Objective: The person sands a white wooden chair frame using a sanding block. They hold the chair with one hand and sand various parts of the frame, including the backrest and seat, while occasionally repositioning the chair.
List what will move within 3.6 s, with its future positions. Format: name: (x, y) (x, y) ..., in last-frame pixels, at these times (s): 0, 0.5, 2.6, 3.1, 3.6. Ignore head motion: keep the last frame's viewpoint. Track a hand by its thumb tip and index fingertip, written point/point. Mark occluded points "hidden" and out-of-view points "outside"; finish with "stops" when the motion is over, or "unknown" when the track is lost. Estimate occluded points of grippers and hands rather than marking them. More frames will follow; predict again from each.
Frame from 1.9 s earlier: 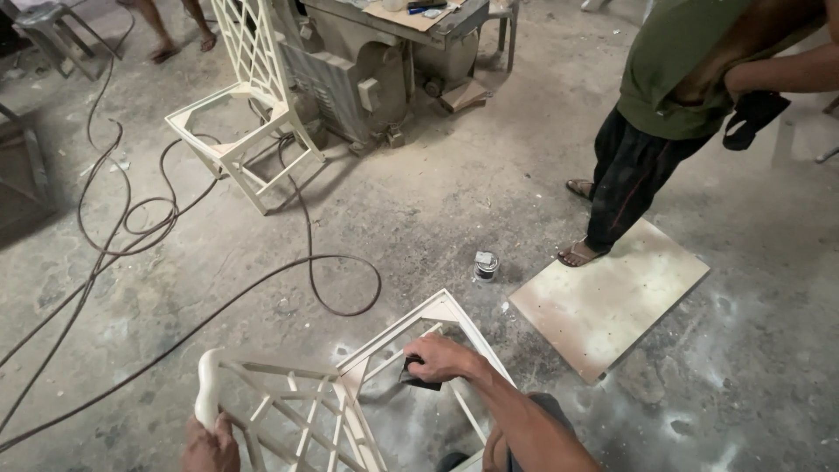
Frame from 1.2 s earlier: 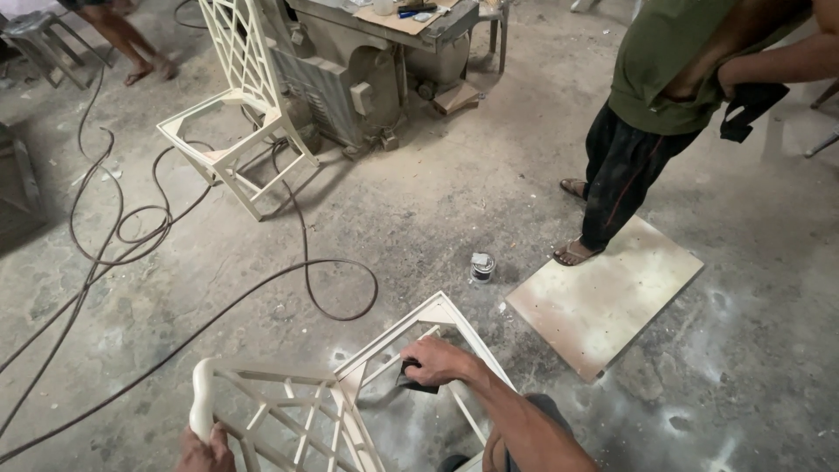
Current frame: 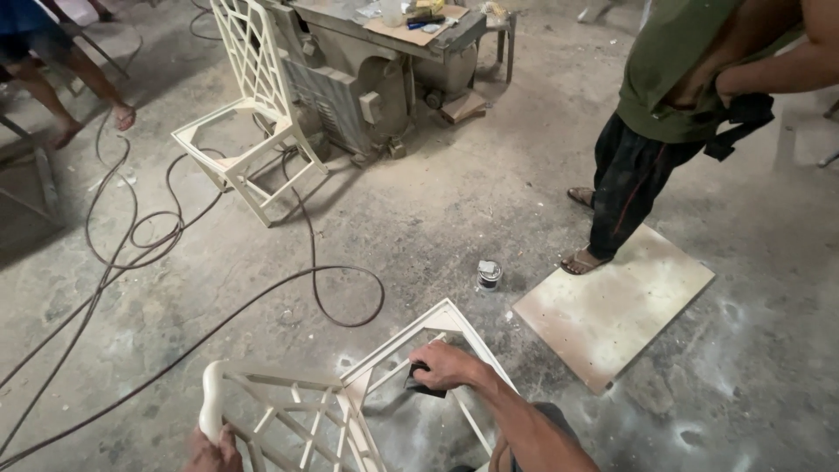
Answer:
white wooden lattice-back chair frame: (347, 404) (347, 404) (343, 416) (343, 416) (351, 429)
black sanding block: (423, 382) (422, 381) (409, 407) (410, 400) (407, 398)
right hand: (421, 369)/(430, 369) (420, 369)/(430, 368) (408, 394)/(398, 394) (412, 389)/(401, 388) (410, 392)/(393, 386)

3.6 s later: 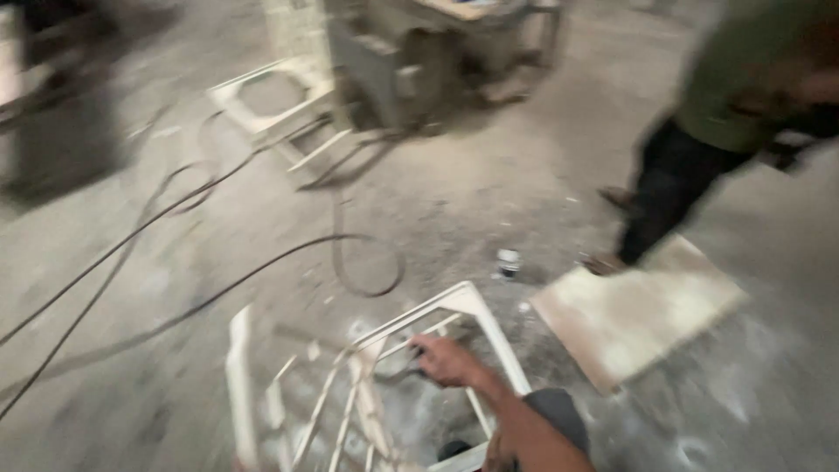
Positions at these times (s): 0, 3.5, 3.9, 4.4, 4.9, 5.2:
white wooden lattice-back chair frame: (364, 380) (360, 407) (334, 439) (347, 431) (328, 449) (323, 447)
black sanding block: (419, 361) (416, 404) (401, 404) (407, 381) (375, 404) (342, 405)
left hand: (280, 448)/(280, 438) outside (259, 419)/(244, 402) outside (259, 436)/(254, 425) (232, 429)/(256, 411)
right hand: (423, 355)/(407, 348) (415, 397)/(407, 394) (399, 394)/(391, 384) (410, 384)/(400, 357) (376, 402)/(381, 392) outside

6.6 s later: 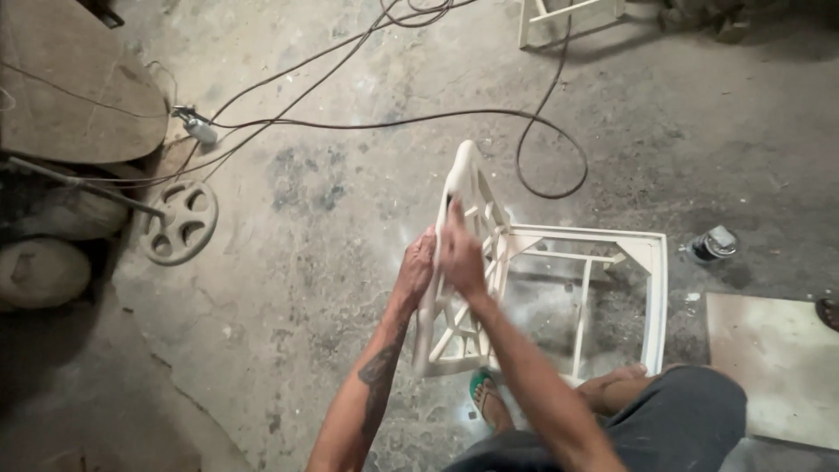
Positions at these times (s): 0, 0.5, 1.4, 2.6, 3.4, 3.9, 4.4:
white wooden lattice-back chair frame: (501, 278) (499, 285) (496, 302) (481, 308) (473, 288) stops
black sanding block: (450, 202) (455, 194) (435, 284) (423, 276) (438, 233) (449, 178) (431, 273)
left hand: (433, 231)/(447, 224) (430, 232)/(446, 222) (421, 333)/(420, 309) (446, 338)/(427, 314) (443, 332)/(425, 310) stops
right hand: (440, 234)/(448, 207) (451, 210)/(458, 189) (432, 307)/(438, 278) (456, 295)/(415, 282) (457, 251)/(433, 222) (462, 204)/(442, 187) (450, 285)/(420, 278)

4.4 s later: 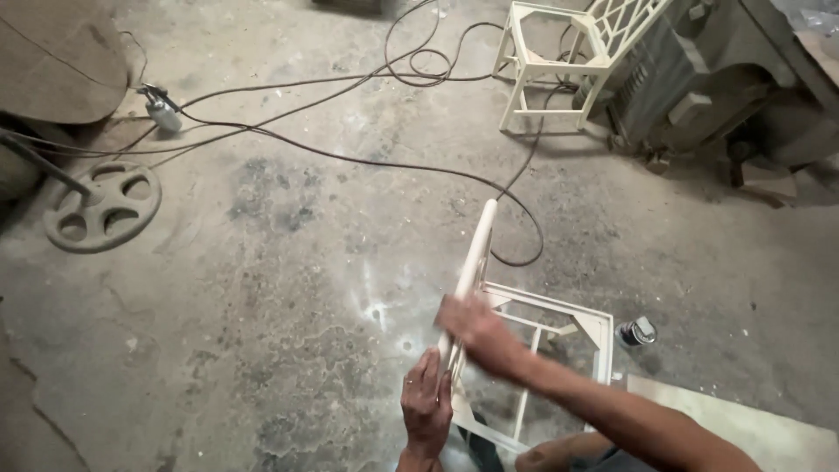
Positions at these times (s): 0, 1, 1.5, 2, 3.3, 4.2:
white wooden lattice-back chair frame: (488, 334) (496, 339) (500, 330) (496, 323) (502, 344) (490, 354)
black sanding block: (446, 312) (475, 220) (483, 213) (487, 239) (522, 326) (604, 418)
left hand: (447, 372)/(436, 351) (462, 342)/(442, 310) (469, 298)/(457, 281) (469, 298)/(458, 287) (458, 309)/(449, 292) (433, 410)/(420, 379)
right hand: (462, 326)/(435, 315) (486, 251)/(474, 215) (494, 234)/(483, 204) (489, 258)/(485, 224) (521, 327)/(525, 318) (611, 417)/(609, 408)

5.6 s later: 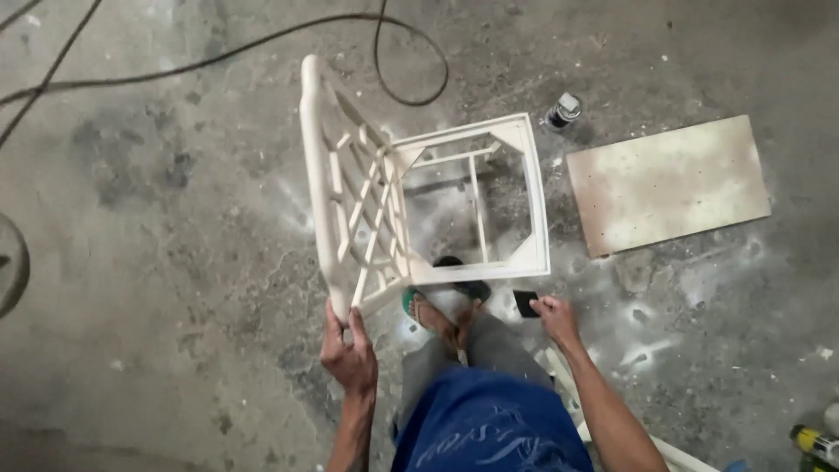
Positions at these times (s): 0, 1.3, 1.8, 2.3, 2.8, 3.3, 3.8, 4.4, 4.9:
white wooden lattice-back chair frame: (400, 210) (391, 199) (400, 171) (386, 156) (377, 153) (373, 148) stops
black sanding block: (527, 304) (477, 240) (420, 152) (354, 99) (345, 90) (339, 85) (344, 93) stops
left hand: (352, 315)/(327, 304) (345, 284)/(322, 275) (318, 135)/(307, 146) (322, 133)/(313, 146) (321, 132)/(310, 142) stops
right hand: (532, 302)/(545, 317) (483, 236)/(482, 232) (414, 143)/(422, 143) (338, 103)/(361, 96) (326, 89)/(331, 86) stops

